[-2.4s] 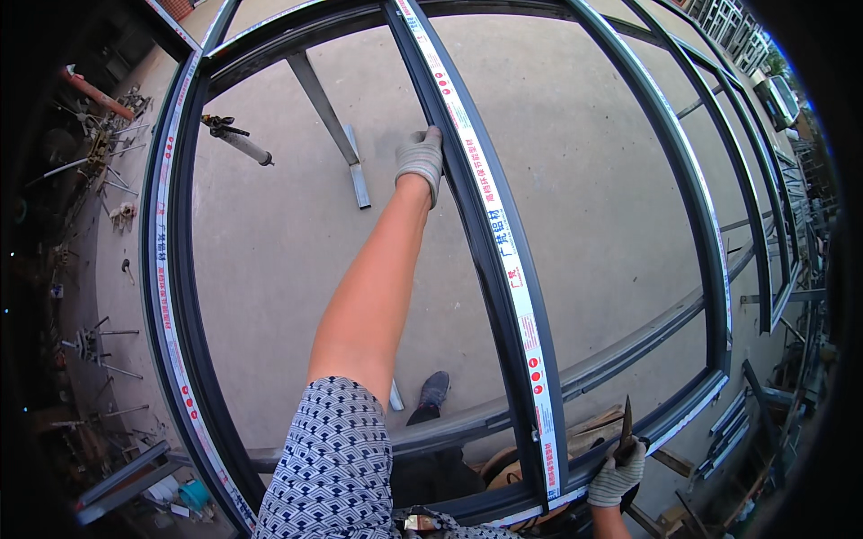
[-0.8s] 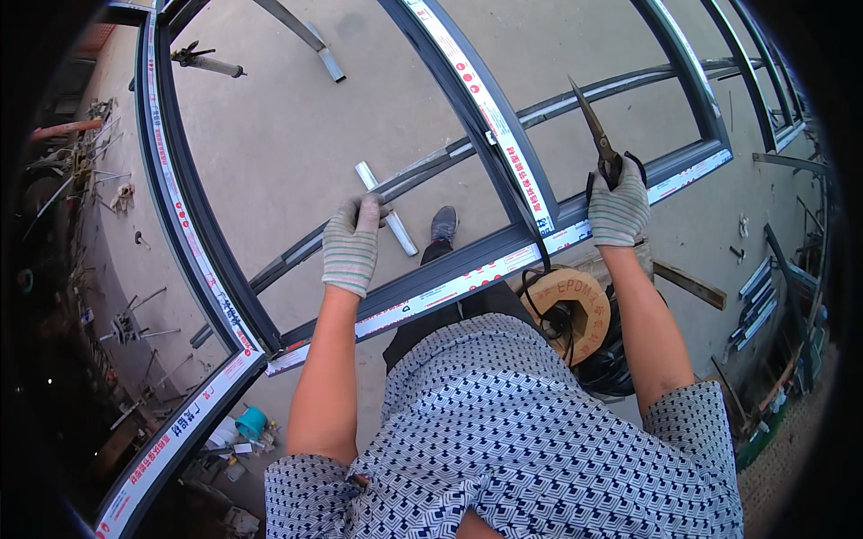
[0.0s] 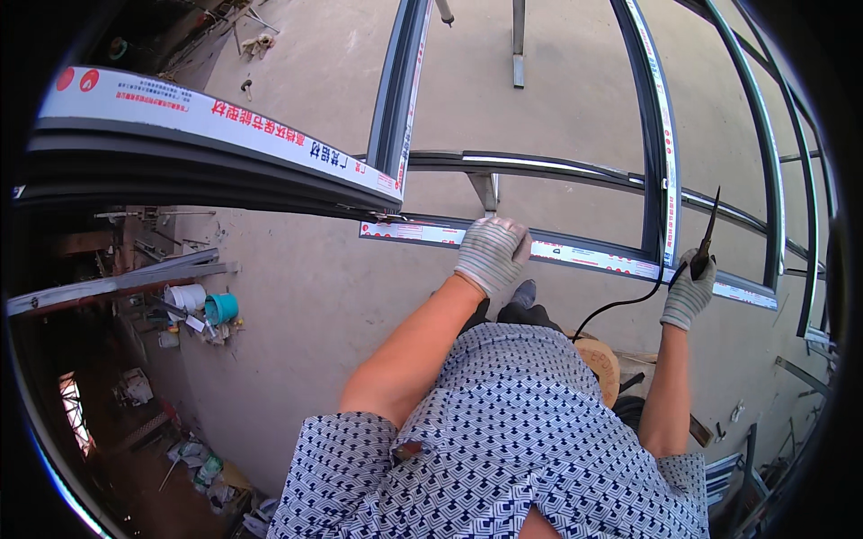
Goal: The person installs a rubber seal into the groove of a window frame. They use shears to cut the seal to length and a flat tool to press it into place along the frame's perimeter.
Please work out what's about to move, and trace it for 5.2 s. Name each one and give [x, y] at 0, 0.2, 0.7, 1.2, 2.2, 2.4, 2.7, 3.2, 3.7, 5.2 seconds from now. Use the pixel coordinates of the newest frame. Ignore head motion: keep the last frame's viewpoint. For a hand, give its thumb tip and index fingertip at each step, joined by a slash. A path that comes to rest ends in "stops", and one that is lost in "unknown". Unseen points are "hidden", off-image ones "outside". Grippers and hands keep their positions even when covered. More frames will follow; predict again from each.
large shears with black handles: [705, 245] [611, 247] [405, 263] [343, 182] [329, 118] [316, 103] [316, 72] [317, 13] outside outside
left hand: [525, 240]/[521, 234] [478, 260]/[479, 247] [336, 343]/[340, 344] [363, 379]/[369, 382] [250, 234]/[257, 241] [235, 194]/[241, 201] [251, 139]/[256, 144] [283, 61]/[287, 67] outside outside
right hand: [689, 255]/[697, 252] [599, 259]/[606, 254] [407, 276]/[414, 266] [339, 198]/[352, 191] [320, 126]/[333, 130] [307, 113]/[321, 116] [308, 82]/[321, 83] [312, 21]/[324, 18] outside outside

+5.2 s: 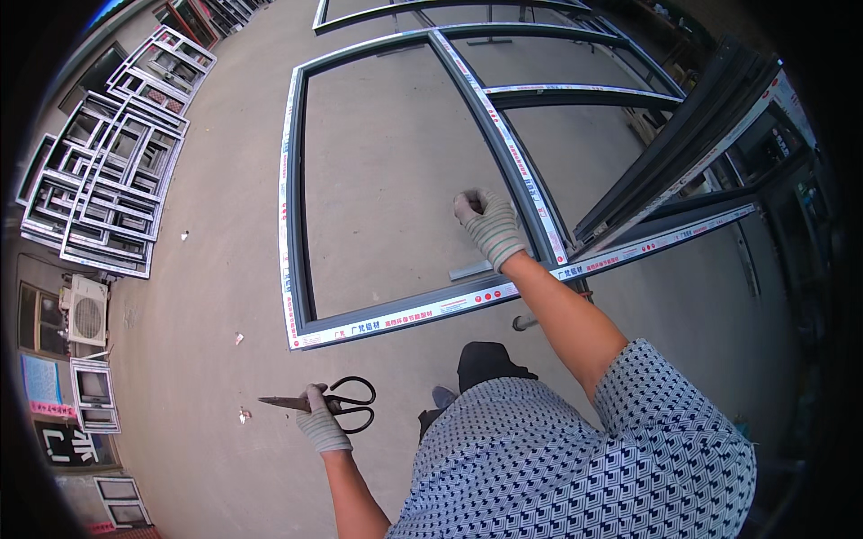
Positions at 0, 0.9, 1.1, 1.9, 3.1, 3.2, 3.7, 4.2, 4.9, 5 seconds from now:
large shears with black handles: [321, 404] [364, 342] [388, 353] [412, 391] [384, 315] [390, 311] [526, 269] [668, 301] [719, 348] [713, 375]
left hand: [310, 387]/[322, 389] [341, 317]/[350, 335] [346, 321]/[358, 338] [361, 354]/[370, 367] [375, 291]/[385, 307] [384, 285]/[395, 303] [529, 245]/[533, 266] [677, 296]/[669, 300] [710, 276]/[703, 282] [722, 273]/[715, 279]
right hand: [459, 201]/[461, 202] [509, 82]/[514, 90] [510, 79]/[513, 88] [510, 89]/[514, 93] [517, 152]/[519, 150] [500, 215]/[502, 210] [551, 294]/[553, 276] [669, 322]/[671, 314] [716, 348]/[714, 358] [711, 374]/[707, 384]

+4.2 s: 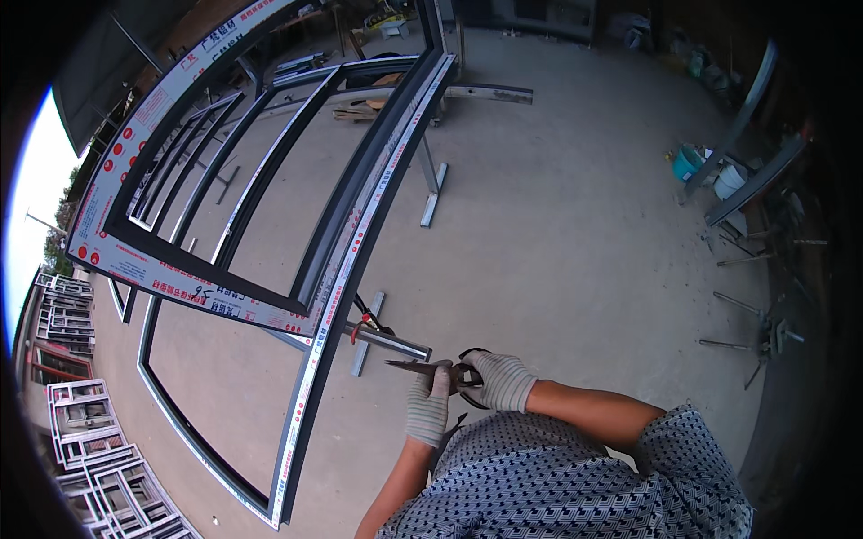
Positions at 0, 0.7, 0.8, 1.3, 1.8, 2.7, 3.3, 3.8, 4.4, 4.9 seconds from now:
large shears with black handles: [442, 372] [606, 255] [629, 271] [655, 261] [627, 121] [551, 78] [440, 40] [389, 49] [304, 89] [301, 99]
left hand: [439, 370]/[447, 365] [511, 239]/[513, 248] [527, 211]/[528, 221] [546, 133]/[545, 142] [542, 97]/[542, 105] [474, 56]/[476, 63] [411, 51]/[414, 58] [380, 66]/[382, 71] [350, 102]/[351, 106] [305, 161]/[309, 164]
right hand: [461, 388]/[468, 365] [600, 262]/[609, 270] [624, 275]/[630, 286] [646, 261]/[651, 269] [622, 123]/[628, 133] [549, 82]/[554, 85] [441, 43]/[443, 44] [393, 52]/[397, 53] [311, 88]/[307, 88] [306, 97]/[299, 95]

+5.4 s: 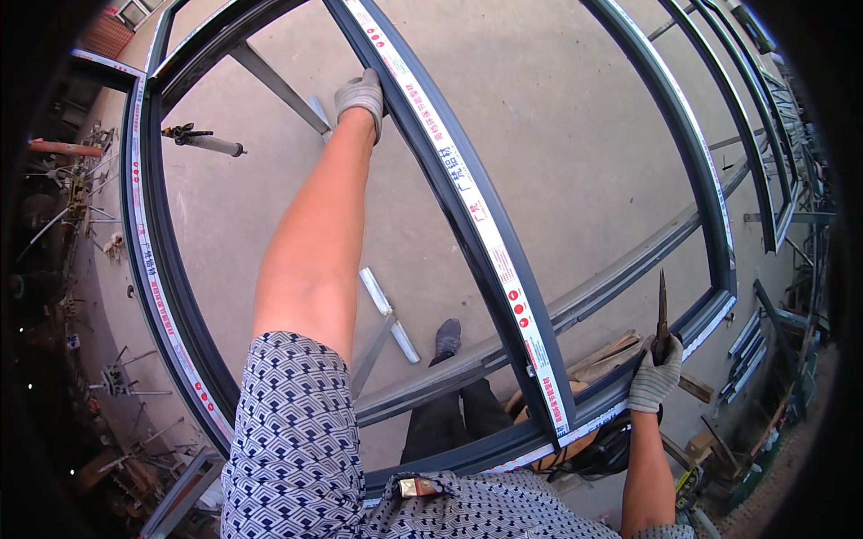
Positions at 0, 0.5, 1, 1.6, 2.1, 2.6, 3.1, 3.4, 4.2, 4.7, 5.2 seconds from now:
left hand: [368, 68]/[378, 81] [370, 68]/[378, 80] [356, 44]/[358, 54] [379, 79]/[386, 91] [382, 92]/[387, 104] [385, 99]/[390, 113] [396, 109]/[401, 121] [397, 116]/[403, 129] [410, 139]/[413, 149] [417, 156]/[420, 164] [422, 167]/[425, 173]

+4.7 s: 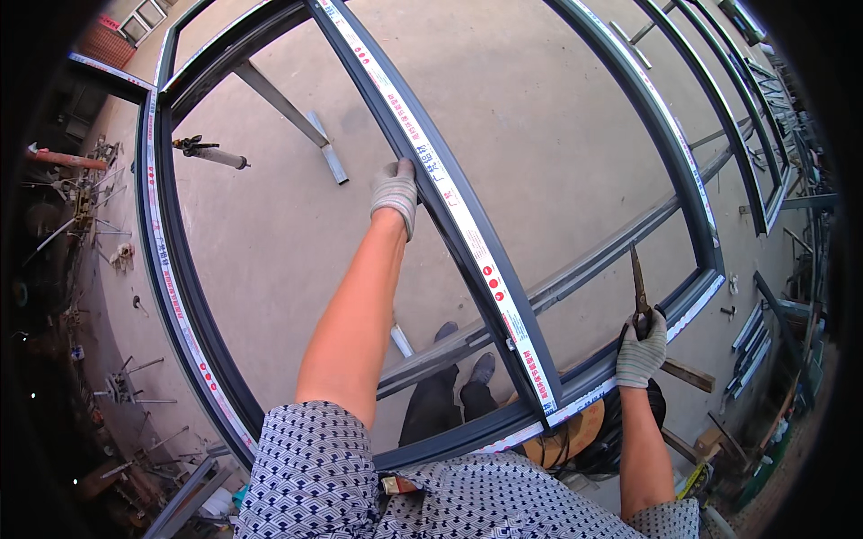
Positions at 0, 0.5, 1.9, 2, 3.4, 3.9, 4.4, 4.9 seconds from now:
large shears with black handles: [641, 302] [642, 297] [641, 297] [640, 297] [636, 281] stops
black rubber seal strip: [458, 245] [458, 249] [472, 274] [471, 275] [479, 302] [479, 299] [485, 310] [493, 319]
left hand: [404, 155]/[409, 164] [409, 165]/[413, 172] [428, 198]/[434, 204] [430, 199]/[436, 205] [441, 227]/[446, 235] [446, 234]/[444, 240] [458, 253]/[456, 256] [475, 279]/[467, 281]
right hand: [635, 318]/[652, 308] [634, 315]/[653, 305] [634, 313]/[653, 303] [634, 313]/[652, 304] [626, 306]/[648, 294] stops

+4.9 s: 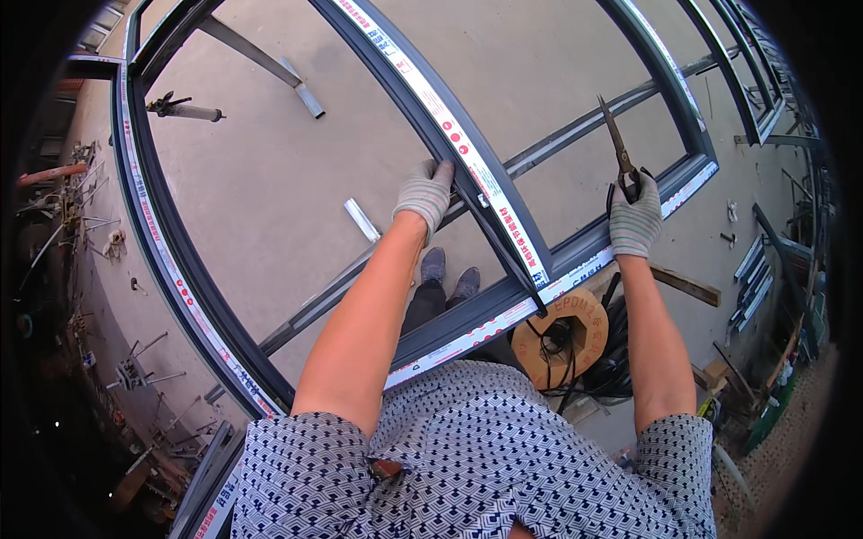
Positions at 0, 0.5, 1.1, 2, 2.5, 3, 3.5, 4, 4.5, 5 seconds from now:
black rubber seal strip: [472, 203] [477, 208] [479, 210] [487, 222] [492, 231] [495, 237] [496, 244] [498, 247] [505, 257] [513, 271]
left hand: [446, 160]/[441, 168] [458, 172]/[446, 176] [464, 187]/[447, 184] [474, 215]/[453, 193] [480, 229]/[459, 198] [484, 235]/[454, 198] [491, 246]/[473, 251] [495, 236]/[488, 251] [501, 252]/[489, 263] [507, 268]/[494, 273]

